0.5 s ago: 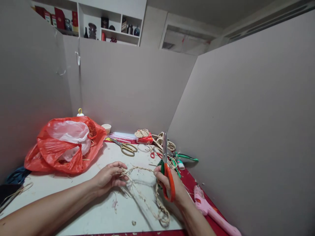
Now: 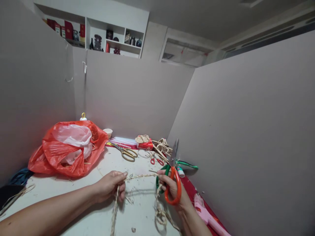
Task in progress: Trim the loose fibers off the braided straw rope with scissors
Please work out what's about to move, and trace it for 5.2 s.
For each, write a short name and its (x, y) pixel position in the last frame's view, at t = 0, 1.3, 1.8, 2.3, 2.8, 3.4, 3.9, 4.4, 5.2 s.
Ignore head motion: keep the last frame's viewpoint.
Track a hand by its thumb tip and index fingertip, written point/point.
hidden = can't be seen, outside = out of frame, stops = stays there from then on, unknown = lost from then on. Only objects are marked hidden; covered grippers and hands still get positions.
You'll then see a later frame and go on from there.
large scissors with orange and green handles: (172, 167) hidden (169, 175) (183, 173) (184, 171) (167, 168) (165, 169) (147, 188) (152, 181)
braided straw rope: (141, 176) (140, 186) (141, 185) (144, 186) (147, 191) (147, 181) (132, 182) (128, 187) (126, 173)
left hand: (129, 173)/(122, 185) (141, 188)/(145, 198) (136, 186)/(140, 196) (136, 190)/(140, 204) (138, 206)/(141, 215) (134, 188)/(136, 190) (127, 172)/(127, 170) (125, 174)/(124, 171) (126, 167)/(126, 161)

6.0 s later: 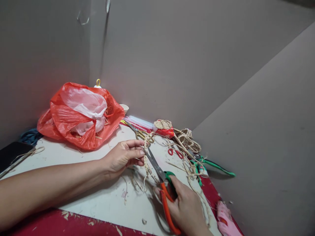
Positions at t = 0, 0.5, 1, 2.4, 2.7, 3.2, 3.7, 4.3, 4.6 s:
large scissors with orange and green handles: (162, 178) (162, 177) (163, 178) (165, 177) (165, 172) (163, 172) (163, 172) (167, 174) (168, 173)
left hand: (147, 153)/(146, 145) (147, 153)/(146, 147) (146, 153)/(145, 146) (146, 152)/(146, 146) (144, 153)/(145, 145) (142, 156)/(146, 151) (143, 157)/(143, 151) (143, 154)/(143, 150) (143, 151)/(141, 147)
right hand: (160, 189)/(165, 185) (160, 189)/(165, 187) (164, 188)/(170, 188) (164, 188)/(169, 182) (162, 184)/(174, 184) (162, 183)/(174, 187) (161, 184)/(173, 184) (164, 184)/(172, 183) (165, 184)/(170, 180)

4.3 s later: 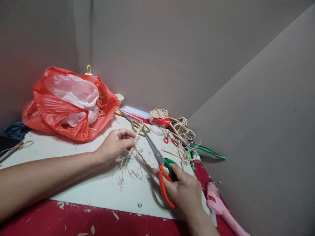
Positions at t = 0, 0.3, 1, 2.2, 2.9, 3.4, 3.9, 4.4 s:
large scissors with orange and green handles: (161, 161) (163, 160) (157, 161) (155, 161) (160, 165) (157, 163) (157, 163) (156, 165)
left hand: (137, 143)/(137, 139) (137, 140)/(135, 136) (139, 145)/(139, 141) (139, 144)/(137, 142) (134, 132)/(130, 131) (134, 136)/(132, 134) (135, 139)/(134, 136) (134, 140)/(132, 137)

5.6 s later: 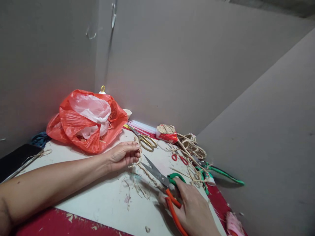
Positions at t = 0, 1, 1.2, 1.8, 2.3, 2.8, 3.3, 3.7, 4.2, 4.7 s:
large scissors with orange and green handles: (165, 182) (163, 184) (163, 185) (182, 182) (181, 190) (173, 189) (172, 177) (166, 174) stops
braided straw rope: (141, 165) (139, 168) (139, 169) (144, 173) (154, 188) (155, 186) (146, 156) (147, 159) (148, 161) (151, 160)
left hand: (140, 148)/(138, 148) (141, 151)/(138, 152) (142, 151)/(137, 152) (143, 153)/(142, 149) (158, 179)/(154, 178) (156, 167)/(157, 170) (150, 153)/(145, 153) (152, 155)/(144, 150) (147, 155)/(142, 153) (151, 154)/(146, 150)
right hand: (165, 195)/(170, 183) (162, 197)/(170, 193) (162, 196)/(170, 194) (172, 189)/(175, 189) (158, 195)/(164, 197) (158, 203)/(159, 203) (167, 191)/(171, 186) (166, 187)/(175, 180) (167, 184)/(175, 181) (167, 185)/(176, 185)

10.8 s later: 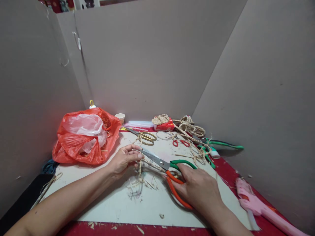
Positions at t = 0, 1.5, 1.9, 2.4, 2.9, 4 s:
large scissors with orange and green handles: (165, 165) (166, 166) (166, 165) (192, 156) (154, 159) (156, 171)
braided straw rope: (142, 160) (143, 162) (144, 162) (153, 163) (146, 168) (142, 169)
left hand: (144, 156)/(141, 150) (145, 157)/(141, 151) (144, 157)/(141, 152) (142, 153)/(139, 152) (143, 157)/(141, 156) (138, 149)/(138, 153)
right hand: (168, 174)/(178, 172) (167, 175)/(177, 170) (168, 175)/(177, 172) (180, 163)/(187, 165) (143, 171)/(153, 171) (142, 178)/(148, 181)

